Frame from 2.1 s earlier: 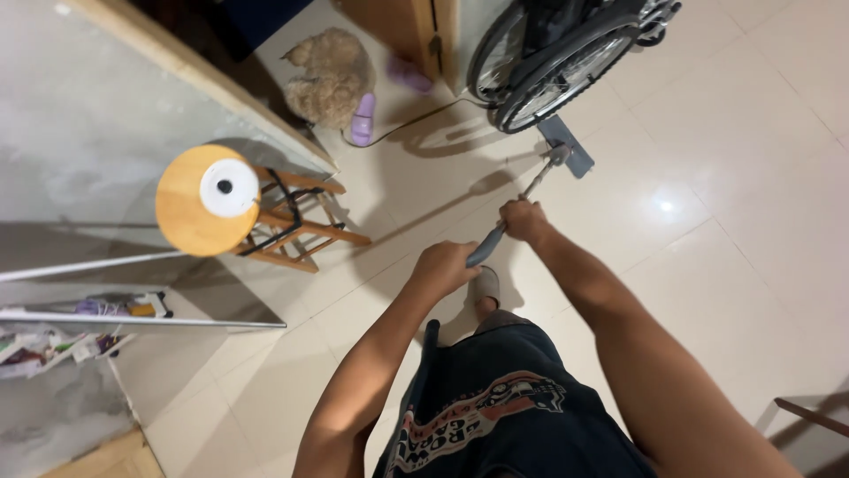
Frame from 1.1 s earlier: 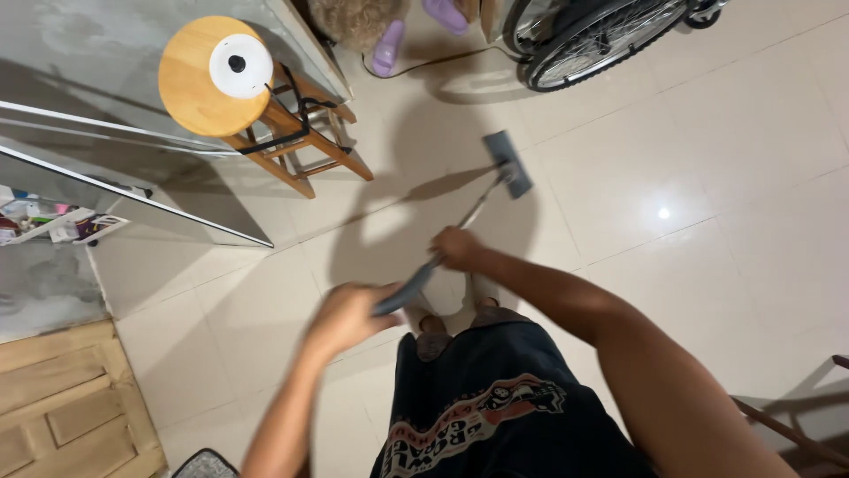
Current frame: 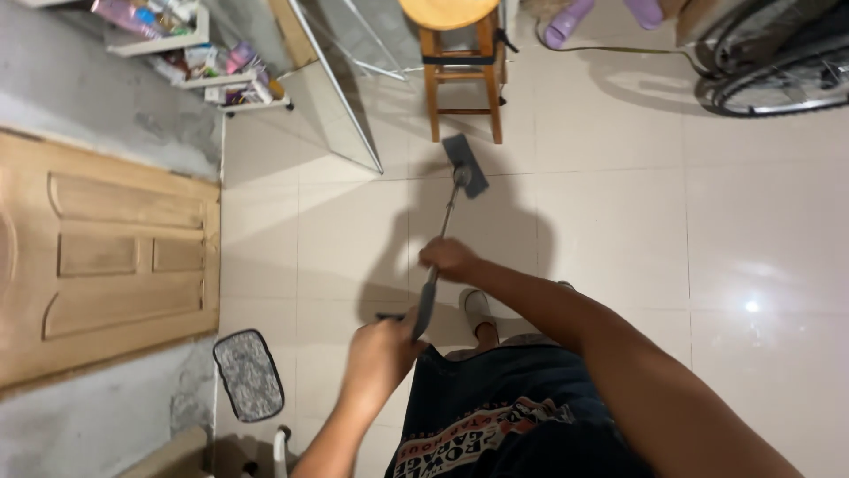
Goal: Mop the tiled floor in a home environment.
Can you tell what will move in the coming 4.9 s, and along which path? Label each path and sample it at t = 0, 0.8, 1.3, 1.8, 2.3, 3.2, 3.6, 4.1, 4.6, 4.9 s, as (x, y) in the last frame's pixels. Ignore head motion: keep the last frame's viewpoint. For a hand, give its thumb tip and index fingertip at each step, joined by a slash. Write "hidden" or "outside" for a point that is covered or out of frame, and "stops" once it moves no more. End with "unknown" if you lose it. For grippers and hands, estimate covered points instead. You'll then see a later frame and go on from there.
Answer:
gray flat mop with metal pole: (444, 230) (426, 238) (397, 244) (394, 191) (398, 228) outside (433, 455) outside outside outside
left hand: (419, 345)/(412, 318) (412, 362)/(409, 331) (398, 351)/(378, 339) (422, 273)/(409, 264) (444, 324)/(430, 312) outside outside outside outside outside
right hand: (430, 267)/(431, 267) (417, 284)/(430, 282) (401, 284)/(411, 279) (407, 224)/(412, 217) (419, 248)/(416, 251) outside (472, 427)/(476, 422) outside outside outside

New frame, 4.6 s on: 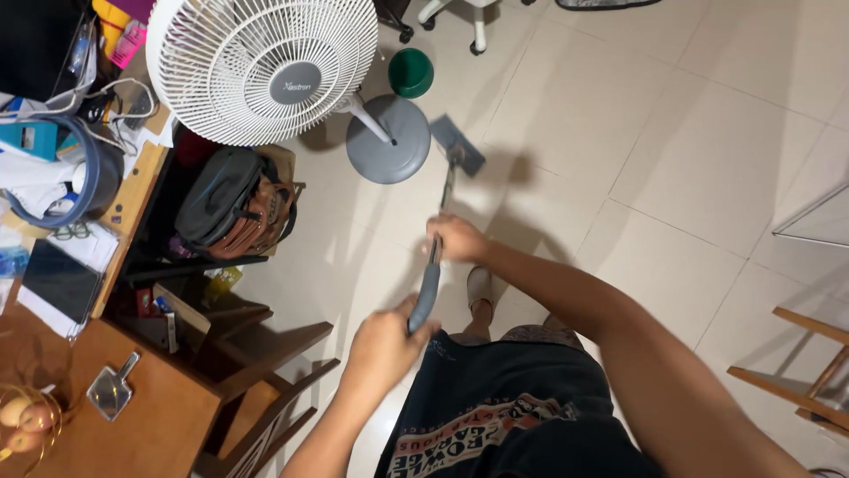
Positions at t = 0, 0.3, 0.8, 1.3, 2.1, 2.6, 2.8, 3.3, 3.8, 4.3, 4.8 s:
gray flat mop with metal pole: (444, 207) (454, 200) (519, 203) (611, 257) (608, 242) (580, 275) (551, 246) (441, 286) (425, 320) (496, 205) (521, 191)
left hand: (438, 327)/(423, 298) (438, 308)/(428, 294) (520, 263)/(520, 267) (668, 335)/(660, 321) (645, 296)/(637, 284) (621, 334)/(610, 312) (579, 285)/(580, 268) (432, 373)/(429, 341) (330, 454)/(360, 404) (429, 304)/(452, 276) (430, 294)/(472, 256)
right hand: (424, 248)/(436, 239) (439, 236)/(440, 234) (533, 253)/(510, 268) (695, 381)/(696, 365) (665, 338)/(668, 330) (615, 380)/(613, 379) (582, 340)/(582, 347) (447, 342)/(441, 329) (394, 352)/(401, 352) (467, 236)/(475, 237) (483, 242)/(479, 241)

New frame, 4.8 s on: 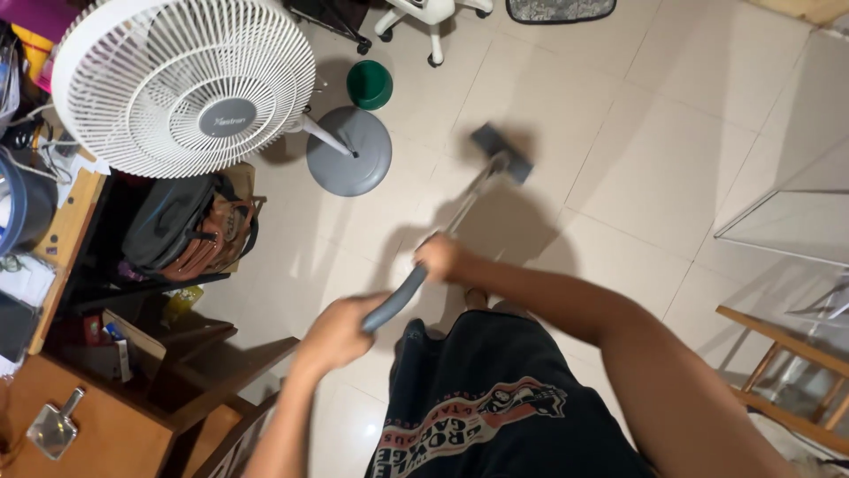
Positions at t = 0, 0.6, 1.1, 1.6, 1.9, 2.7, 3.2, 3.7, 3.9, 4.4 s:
gray flat mop with metal pole: (454, 223) (471, 220) (432, 292) (497, 323) (591, 272) (646, 283) (632, 290) (433, 309) (450, 314) (592, 311)
left hand: (360, 336)/(402, 294) (384, 317)/(416, 282) (341, 409)/(368, 373) (397, 426)/(431, 399) (516, 357)/(533, 334) (582, 371)/(600, 350) (556, 374)/(566, 358) (286, 409)/(334, 367) (314, 415)/(357, 370) (502, 370)/(528, 361)
right hand: (426, 269)/(423, 268) (439, 254)/(441, 241) (401, 310)/(407, 308) (454, 329)/(462, 330) (543, 274)/(551, 280) (594, 290)/(594, 288) (579, 296)/(582, 294) (383, 315)/(385, 313) (403, 320)/(398, 316) (541, 309)/(543, 304)

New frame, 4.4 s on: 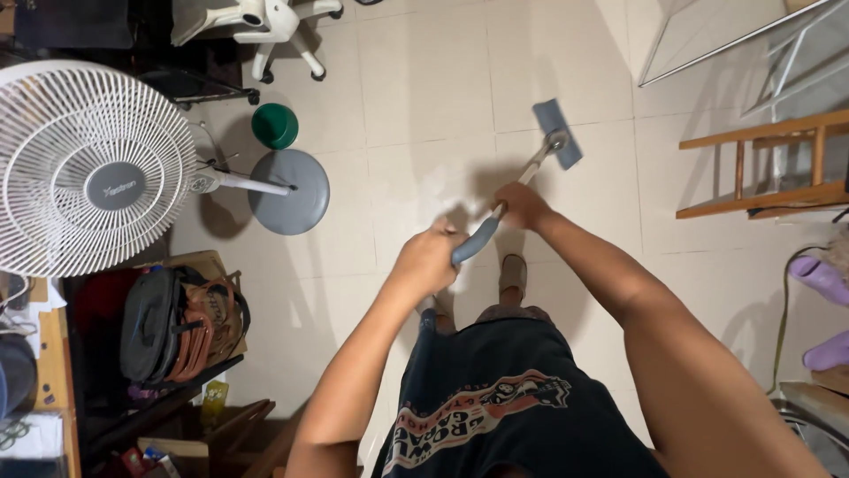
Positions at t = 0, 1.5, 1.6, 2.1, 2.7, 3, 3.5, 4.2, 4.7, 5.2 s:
gray flat mop with metal pole: (520, 182) (571, 244) (530, 259) (324, 324) (317, 282) (314, 230) (386, 191) (243, 459) (198, 389) (164, 333)
left hand: (453, 263)/(469, 242) (504, 331)/(500, 310) (453, 351)/(450, 331) (301, 472)/(287, 444) (320, 415)/(304, 385) (321, 346)/(313, 316) (389, 315)/(382, 294) outside (237, 475)/(225, 460) (196, 399)/(192, 388)
right hand: (493, 215)/(494, 210) (527, 258)/(532, 259) (480, 271)/(497, 276) (338, 350)/(342, 347) (349, 310)/(349, 308) (341, 260)/(344, 255) (415, 218)/(408, 218) (281, 459)/(290, 444) (248, 389)/(237, 370) (216, 340)/(212, 336)

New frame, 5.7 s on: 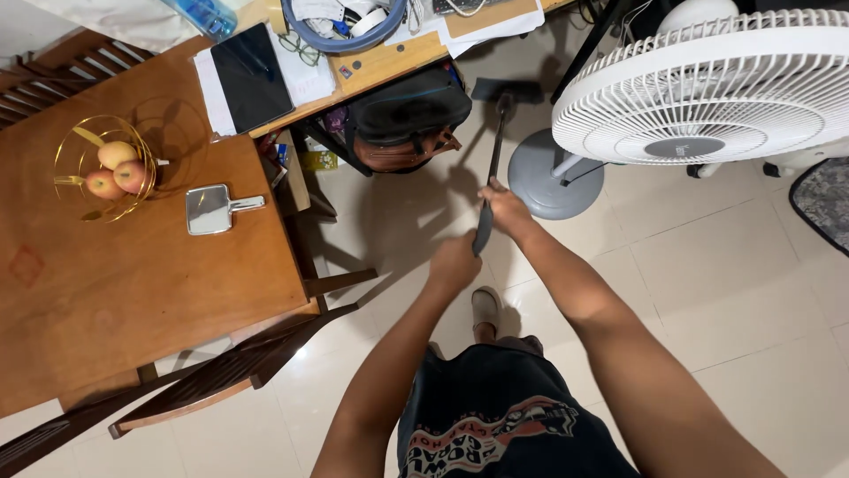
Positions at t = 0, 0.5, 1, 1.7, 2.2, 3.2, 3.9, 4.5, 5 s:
gray flat mop with metal pole: (494, 170) (474, 229) (378, 353) (345, 352) (358, 335) (334, 333) (330, 303) (337, 311) (411, 287)
left hand: (470, 258)/(474, 242) (449, 328)/(451, 310) outside/(339, 467) outside/(321, 459) (362, 469)/(352, 444) (327, 457)/(329, 431) (340, 402)/(341, 390) (334, 421)/(338, 405) (371, 401)/(377, 391)
right hand: (482, 208)/(480, 195) (464, 260)/(465, 252) (374, 389)/(371, 390) (353, 383)/(360, 379) (367, 375)/(373, 373) (346, 369)/(358, 361) (337, 341)/(352, 340) (344, 343)/(354, 341) (401, 304)/(406, 310)

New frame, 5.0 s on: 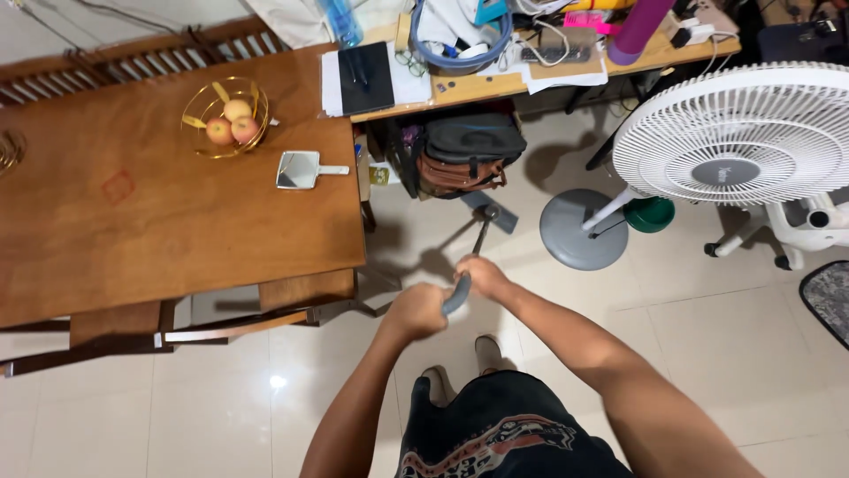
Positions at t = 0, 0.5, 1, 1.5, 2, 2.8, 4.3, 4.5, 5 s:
gray flat mop with metal pole: (478, 247) (501, 247) (444, 282) (469, 246) (481, 227) (378, 305) (442, 360) (490, 349) (549, 369)
left hand: (435, 326)/(440, 320) (468, 305)/(469, 303) (395, 369)/(392, 356) (442, 315)/(430, 312) (455, 284)/(445, 280) (290, 383)/(298, 359) (353, 424)/(338, 407) (423, 409)/(402, 393) (491, 442)/(471, 421)
right hand: (455, 274)/(458, 280) (476, 283)/(478, 277) (415, 320)/(423, 318) (449, 273)/(453, 277) (457, 259)/(462, 255) (351, 337)/(347, 334) (413, 376)/(409, 379) (456, 363)/(457, 362) (507, 386)/(508, 385)

